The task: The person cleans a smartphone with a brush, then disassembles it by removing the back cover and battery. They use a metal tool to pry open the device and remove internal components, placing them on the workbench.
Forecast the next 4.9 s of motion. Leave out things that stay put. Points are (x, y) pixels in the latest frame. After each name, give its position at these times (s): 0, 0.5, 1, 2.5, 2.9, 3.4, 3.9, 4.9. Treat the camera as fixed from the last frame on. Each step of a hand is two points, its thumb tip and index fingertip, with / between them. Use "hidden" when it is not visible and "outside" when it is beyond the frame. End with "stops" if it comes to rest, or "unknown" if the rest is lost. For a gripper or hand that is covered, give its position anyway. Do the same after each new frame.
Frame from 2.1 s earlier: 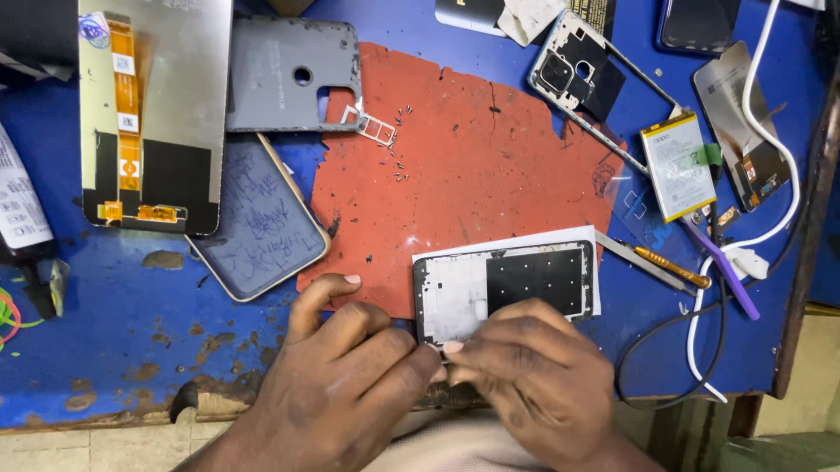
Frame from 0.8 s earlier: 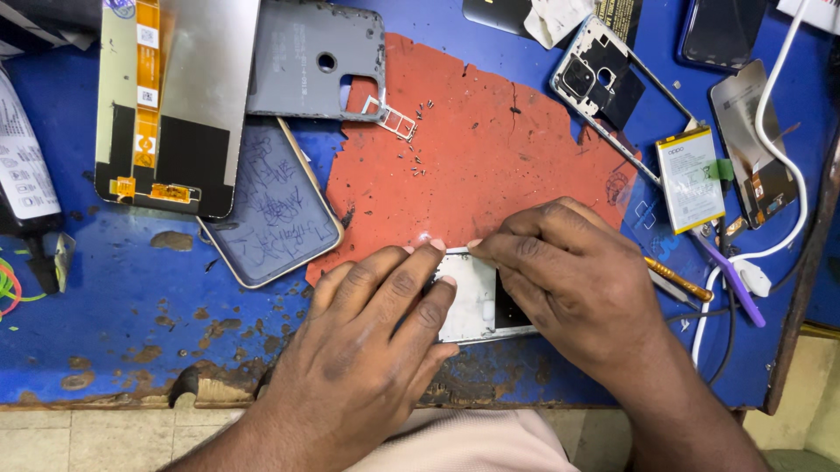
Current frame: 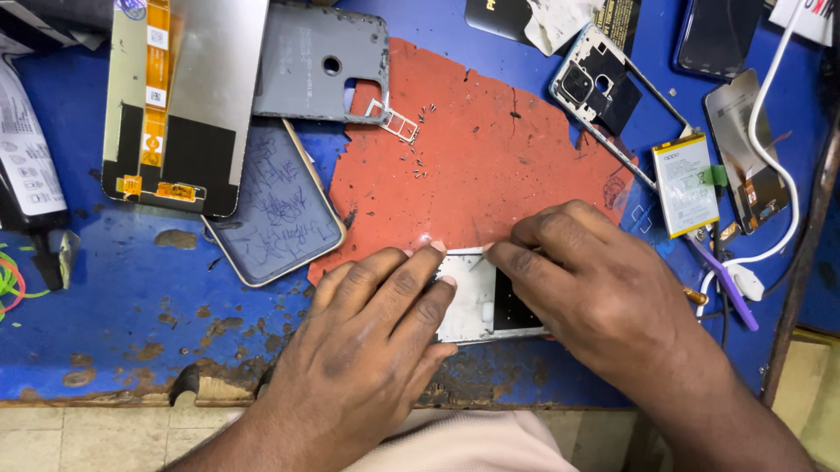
thin metal scraping tool: hidden hidden (618, 272) (441, 275) (441, 298) hidden hidden hidden
left hand: (450, 355)/(443, 282) (448, 355)/(442, 283) (441, 362)/(447, 275) (430, 357)/(419, 252) (426, 355)/(418, 243) (425, 356)/(423, 244) (425, 353)/(426, 246) (419, 351)/(425, 243)
right hand: (512, 277)/(496, 245) (559, 274)/(544, 249) (605, 290)/(624, 272) (454, 288)/(458, 264) (449, 298)/(450, 278) (448, 307)/(448, 288) (449, 308)/(451, 287) (445, 338)/(447, 321)

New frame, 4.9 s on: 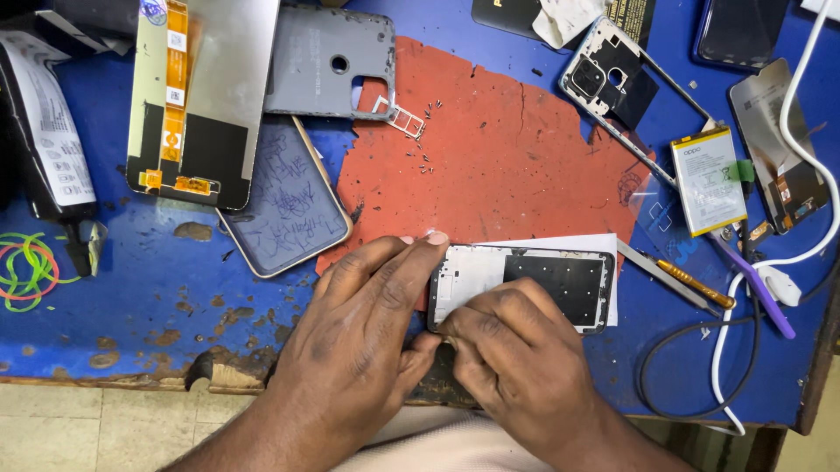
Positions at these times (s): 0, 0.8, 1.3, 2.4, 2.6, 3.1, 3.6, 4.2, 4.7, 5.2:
smartphone chassis with black and silver plate on white backing: (520, 288) (521, 289) (521, 290) (515, 293) (517, 295) (518, 293) (508, 302) (544, 242) (524, 252) (517, 277)
thin metal scraping tool: hidden hidden (492, 318) hidden hidden hidden hidden (642, 265) (631, 251) (564, 195)
left hand: (429, 347)/(433, 238) (431, 342)/(438, 235) (433, 341)/(443, 232) (453, 304)/(478, 239) (453, 304)/(482, 238) (436, 296)/(471, 245) (453, 308)/(507, 261) (518, 250)/(530, 206) (488, 277)/(489, 228) (507, 392)/(489, 287)
right hand: (455, 335)/(456, 317) (461, 347)/(445, 319) (512, 326)/(497, 306) (601, 265)/(587, 238) (550, 276)/(549, 221) (543, 289)/(530, 228) (550, 307)/(529, 252) (610, 259)/(605, 228) (671, 259)/(686, 237) (577, 206)/(581, 191)

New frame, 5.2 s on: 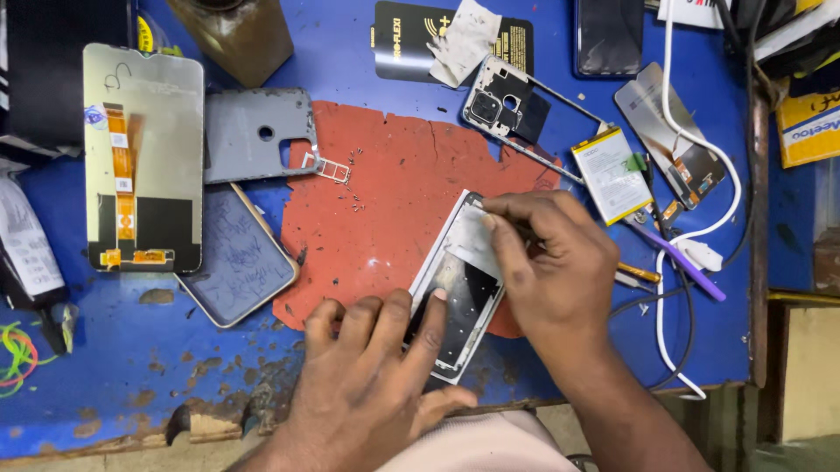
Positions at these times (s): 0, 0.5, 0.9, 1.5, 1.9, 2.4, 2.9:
thin metal scraping tool: (482, 208) (479, 214) (477, 216) (470, 226) stops
left hand: (468, 394)/(435, 300) (456, 403)/(441, 317) (452, 399)/(439, 318) (449, 400)/(438, 319) stops
right hand: (495, 216)/(495, 203) (486, 221)/(488, 211) (481, 223)/(483, 216) (477, 232)/(478, 224) stops

